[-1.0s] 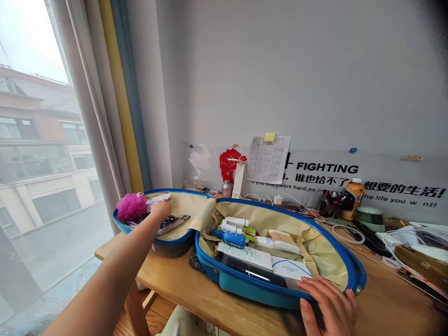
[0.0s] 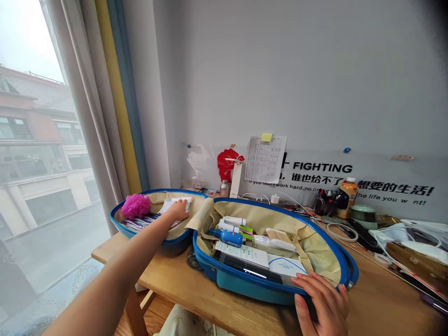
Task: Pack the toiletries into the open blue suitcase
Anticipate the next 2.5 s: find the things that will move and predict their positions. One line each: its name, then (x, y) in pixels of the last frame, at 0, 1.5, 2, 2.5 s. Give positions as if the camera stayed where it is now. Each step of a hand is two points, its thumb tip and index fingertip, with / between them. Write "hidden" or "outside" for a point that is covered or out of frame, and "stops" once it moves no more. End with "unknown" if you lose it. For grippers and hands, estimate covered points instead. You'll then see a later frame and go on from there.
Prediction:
white plastic packet: (176, 205) (257, 234) stops
left hand: (190, 211)/(187, 205) (245, 237)/(253, 238) (167, 199)/(162, 192) unknown

